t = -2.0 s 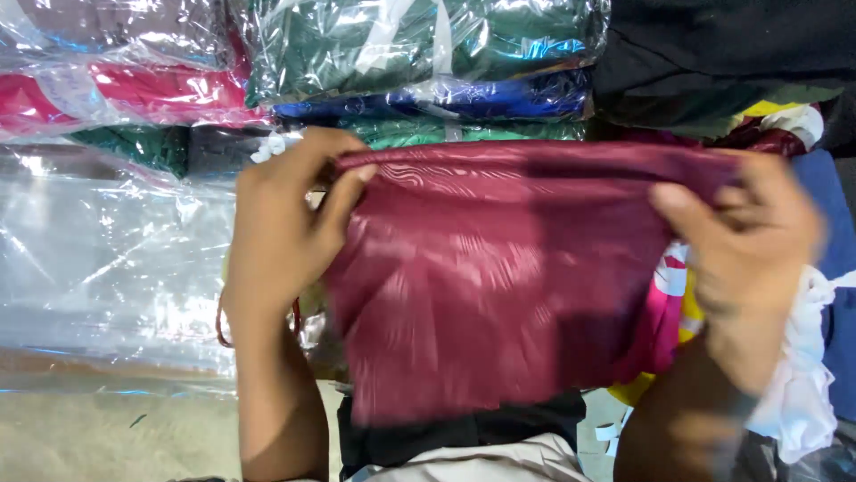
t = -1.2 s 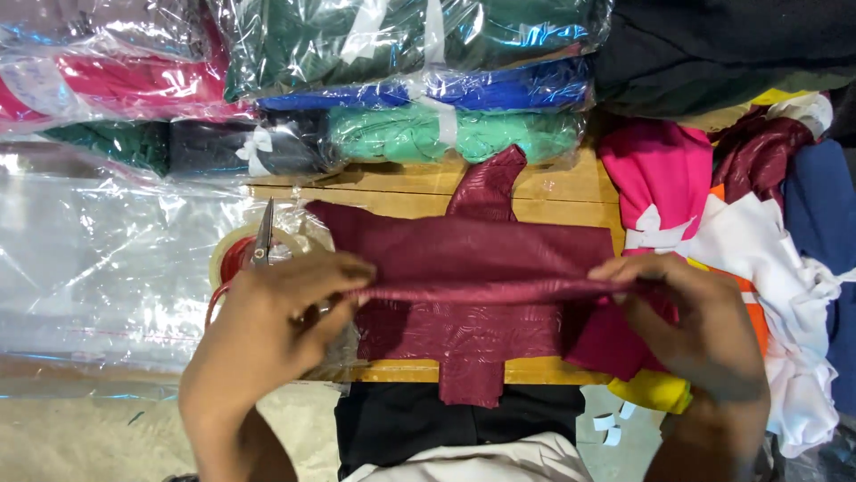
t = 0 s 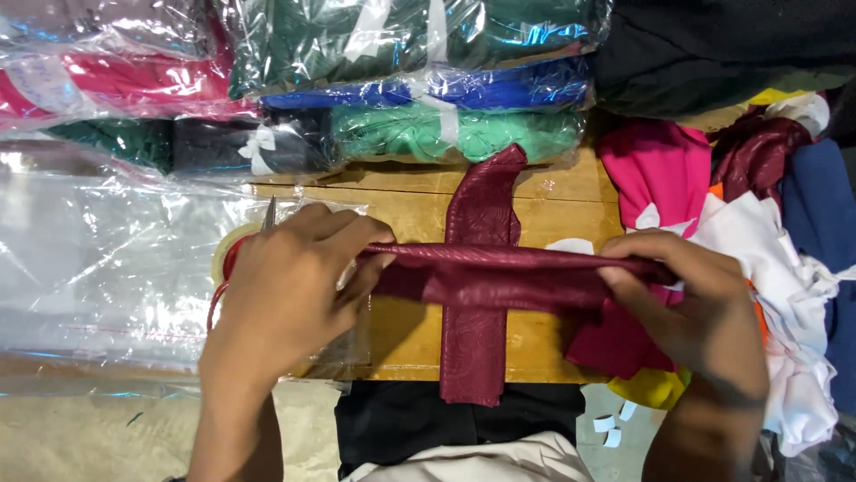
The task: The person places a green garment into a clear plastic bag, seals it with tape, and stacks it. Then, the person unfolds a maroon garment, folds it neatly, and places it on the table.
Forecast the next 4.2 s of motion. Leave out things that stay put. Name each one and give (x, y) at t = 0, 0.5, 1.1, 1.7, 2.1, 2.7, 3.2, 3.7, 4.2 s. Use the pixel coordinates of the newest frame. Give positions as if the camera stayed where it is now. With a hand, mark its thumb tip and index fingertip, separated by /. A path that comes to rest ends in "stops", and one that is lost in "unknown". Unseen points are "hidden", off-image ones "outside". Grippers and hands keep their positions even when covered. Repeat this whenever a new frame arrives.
maroon patterned fabric piece: (502, 274) (514, 254) (477, 253) (478, 280) (484, 289) (491, 289) (485, 287) (481, 286) (482, 298)
left hand: (370, 262)/(382, 242) (378, 277)/(384, 257) (382, 226)/(392, 202) (367, 293)/(382, 284) (412, 296)/(409, 275) (408, 303)/(399, 293) (417, 283)/(416, 271) (382, 294)/(409, 261) (407, 320)/(406, 291)
right hand: (605, 272)/(605, 256) (674, 265)/(674, 253) (561, 228)/(561, 198) (583, 297)/(571, 275) (556, 295)/(554, 267) (569, 291)/(562, 274) (580, 277)/(570, 262) (547, 291)/(546, 276) (543, 324)/(540, 309)

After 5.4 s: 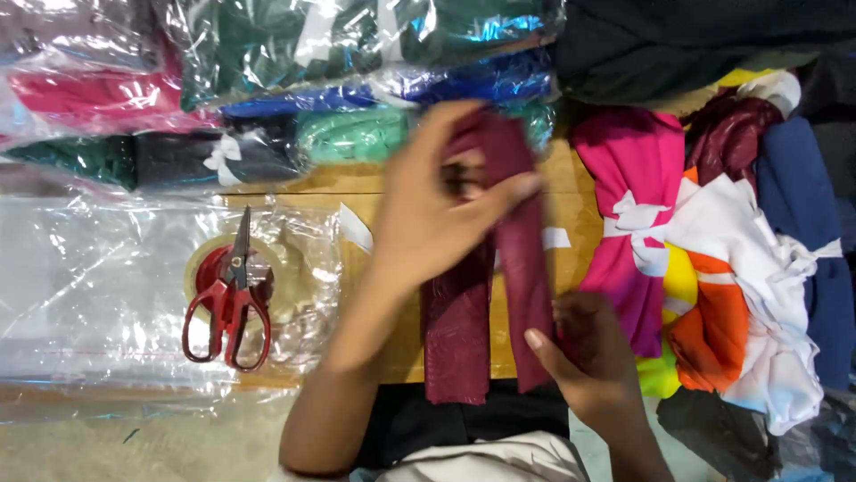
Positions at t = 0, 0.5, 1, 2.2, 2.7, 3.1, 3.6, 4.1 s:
maroon patterned fabric piece: (522, 248) (563, 263) (565, 272) (525, 204) stops
maroon patterned fabric piece: (457, 295) (457, 295) (457, 295) (463, 273) (453, 259) (427, 250) (401, 236) (414, 242)
left hand: (536, 190)/(501, 121) (582, 175)/(586, 146) (566, 178)/(590, 166) (458, 211)/(427, 197) (458, 221)/(440, 193) (445, 220)/(426, 186) (422, 212)/(402, 181) (400, 219)/(365, 184)
right hand: (533, 340)/(556, 312) (541, 329)/(541, 306) (529, 321)/(552, 272) (487, 327)/(482, 303) (491, 284)/(502, 240) (469, 271)/(487, 232) (467, 248)/(474, 241) (493, 225)/(493, 221)

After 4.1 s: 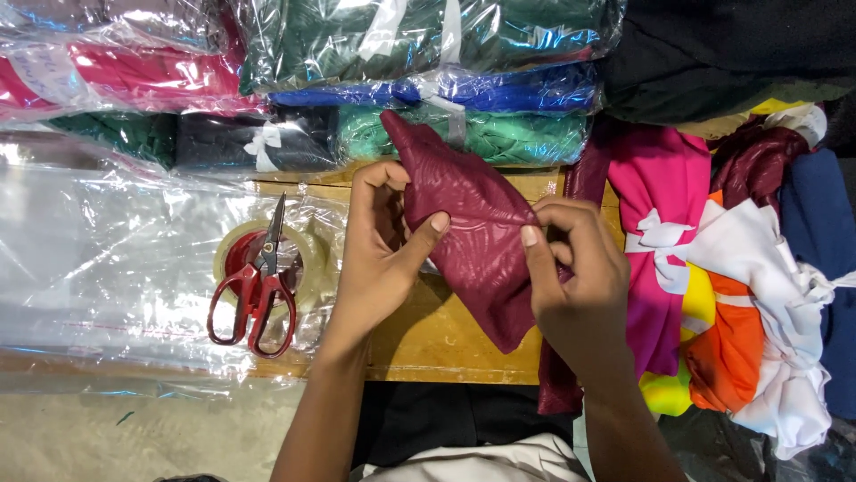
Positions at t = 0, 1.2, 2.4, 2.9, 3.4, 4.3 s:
maroon patterned fabric piece: (475, 234) (473, 295) (451, 260) (431, 261) (434, 282) (466, 270)
left hand: (441, 214)/(410, 177) (407, 279)/(424, 246) (310, 181)/(280, 240) (315, 260)/(351, 237) (347, 273)/(362, 251) (350, 264)/(362, 257)
right hand: (531, 228)/(532, 223) (593, 289)/(571, 255) (614, 192)/(607, 178) (559, 284)/(539, 267) (531, 294)/(527, 270) (574, 278)/(573, 253)

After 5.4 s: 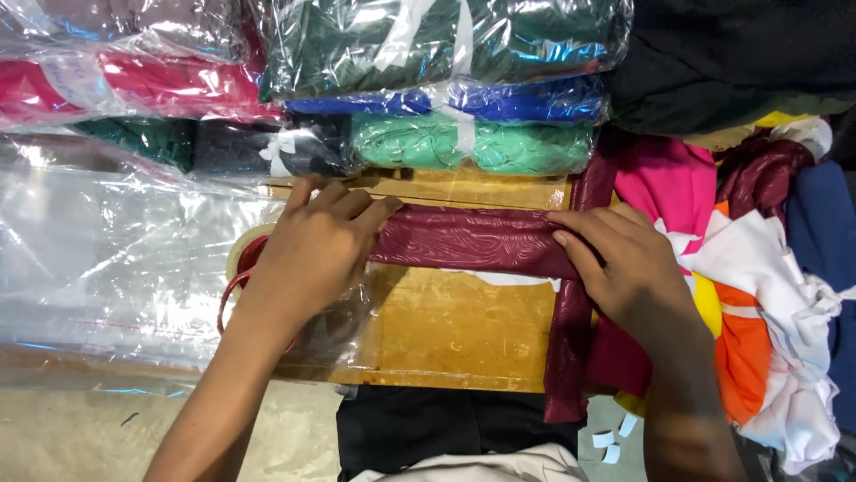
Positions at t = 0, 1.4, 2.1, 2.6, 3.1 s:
maroon patterned fabric piece: (468, 240) (461, 212) (457, 210) (462, 216) (452, 216)
left hand: (384, 251)/(390, 206) (399, 207)/(404, 210) (422, 221)/(408, 202) (417, 219)/(413, 196) (422, 220)/(406, 187)
right hand: (557, 238)/(550, 216) (505, 222)/(486, 212) (460, 225)/(463, 196) (453, 228)/(459, 218) (471, 284)/(468, 255)

